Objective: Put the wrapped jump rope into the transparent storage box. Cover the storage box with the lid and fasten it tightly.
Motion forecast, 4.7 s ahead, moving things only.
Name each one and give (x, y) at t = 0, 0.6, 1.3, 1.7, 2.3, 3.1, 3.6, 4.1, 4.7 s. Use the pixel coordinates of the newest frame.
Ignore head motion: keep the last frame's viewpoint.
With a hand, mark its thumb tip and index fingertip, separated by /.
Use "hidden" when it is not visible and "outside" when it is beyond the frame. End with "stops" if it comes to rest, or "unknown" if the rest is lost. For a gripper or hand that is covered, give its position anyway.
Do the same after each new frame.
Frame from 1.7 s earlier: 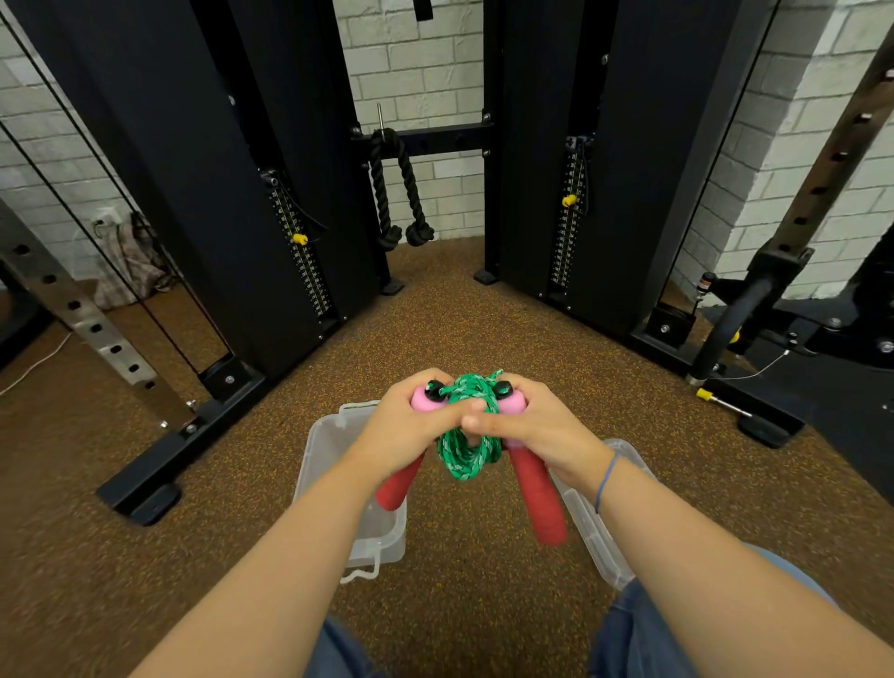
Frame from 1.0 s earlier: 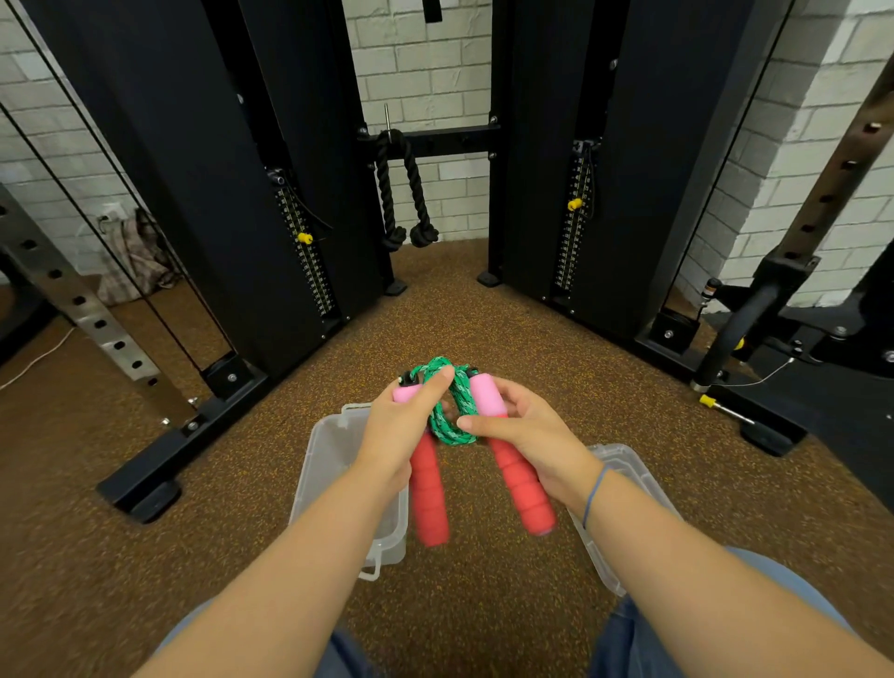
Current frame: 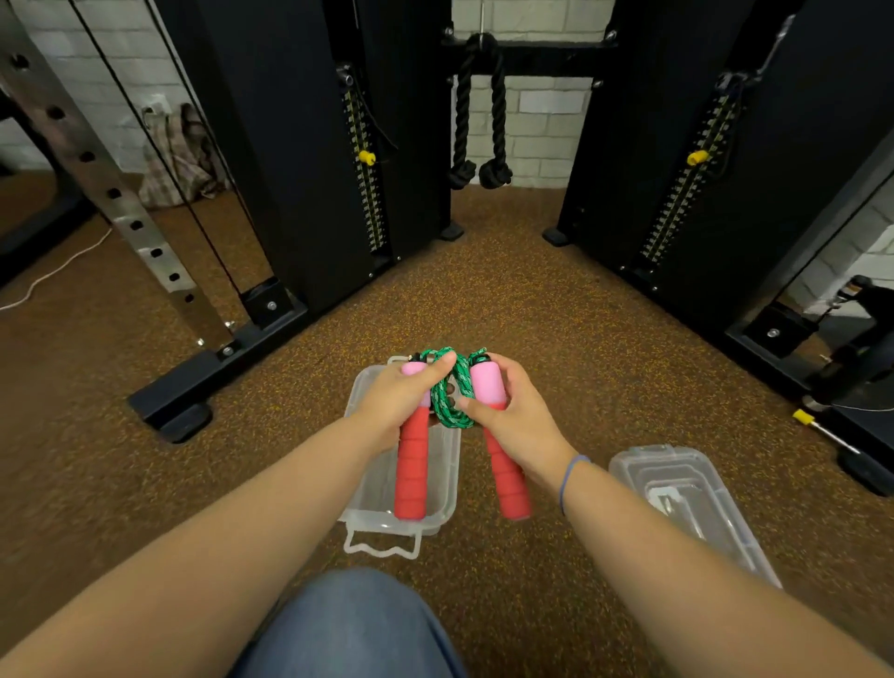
green jump rope with red and pink handles: (454, 417) (400, 425) (395, 459) (404, 447) (405, 458) (486, 477) stops
transparent storage box: (398, 459) (398, 459) (398, 459) (398, 459) (398, 459) (395, 448) (405, 447) (470, 467) (492, 472)
transparent lid with white handle: (691, 517) (691, 517) (691, 517) (691, 517) (691, 517) (694, 523) (694, 527) (671, 537) (667, 547)
left hand: (458, 359)/(458, 375) (413, 409)/(409, 393) (396, 441)/(392, 436) (400, 450)/(391, 420) (407, 445)/(404, 426) (353, 423)/(349, 381) (363, 418)/(354, 387) (424, 434)/(422, 408) (445, 437)/(441, 403)
right hand: (456, 404)/(477, 359) (413, 413)/(428, 391) (405, 452)/(428, 432) (408, 451)/(432, 427) (413, 444)/(422, 401) (624, 515)/(639, 501) (634, 543)/(654, 523) (602, 530)/(637, 530) (659, 525)/(735, 549)

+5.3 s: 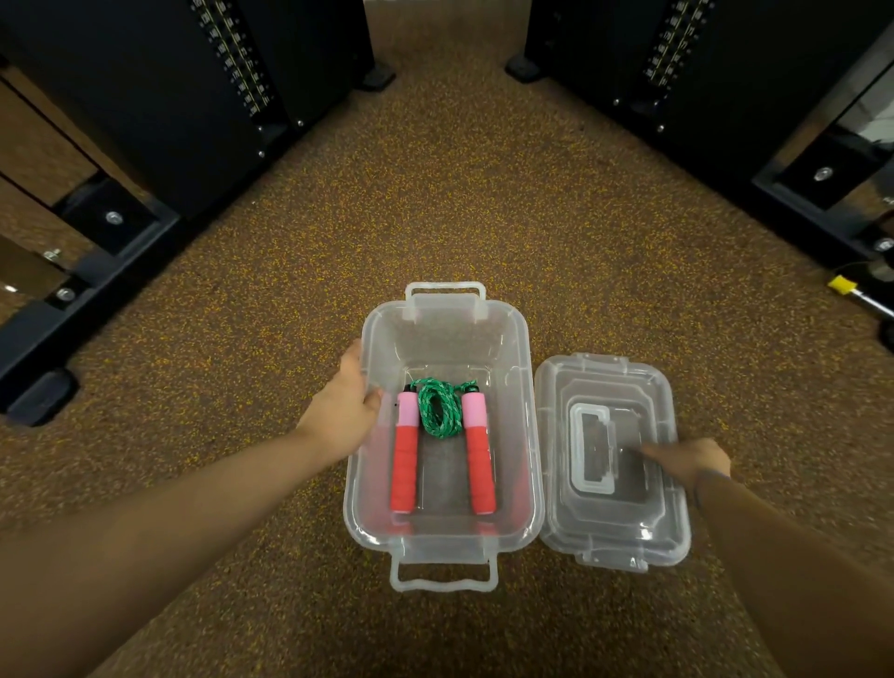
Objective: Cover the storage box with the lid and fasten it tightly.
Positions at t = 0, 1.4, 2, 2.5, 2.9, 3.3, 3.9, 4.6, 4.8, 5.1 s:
transparent storage box: (444, 426) (441, 447) (441, 431) (441, 431) (441, 431) (460, 441) (522, 431) (507, 285) stops
transparent lid with white handle: (610, 459) (432, 447) (430, 430) (429, 425) (432, 421) (453, 436) (525, 424) (511, 266) (510, 261) (509, 258)
left hand: (376, 387)/(358, 336) (393, 415)/(342, 366) (377, 395)/(349, 349) (376, 391)/(352, 342) (373, 392)/(352, 342) (407, 380)/(401, 358) (398, 380)/(431, 403) (428, 245)/(382, 232) (425, 238)/(383, 228) (422, 239)/(383, 228)
right hand: (628, 447)/(683, 457) (482, 414)/(540, 394) (471, 391)/(507, 336) (436, 314)/(474, 266) (405, 326)/(439, 298) (465, 332)/(500, 318) (594, 334)/(619, 353) (600, 218)/(625, 249) (594, 218)/(622, 249) (596, 222)/(632, 253)

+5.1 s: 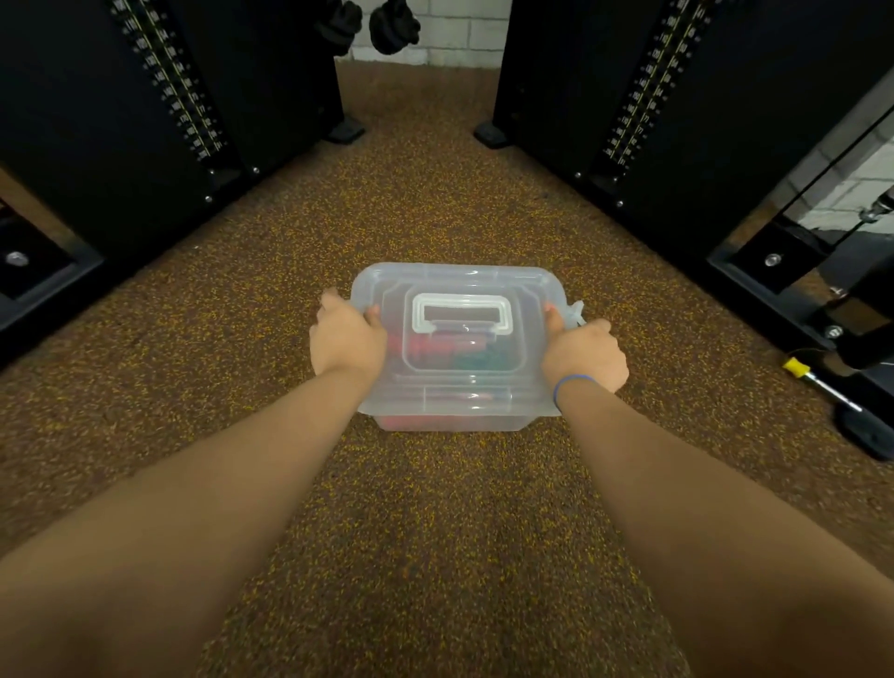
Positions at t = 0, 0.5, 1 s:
left hand: (368, 307)/(326, 292) (365, 319)/(337, 290) (398, 313)/(346, 283)
right hand: (554, 300)/(592, 332) (557, 304)/(582, 327) (552, 313)/(577, 311)

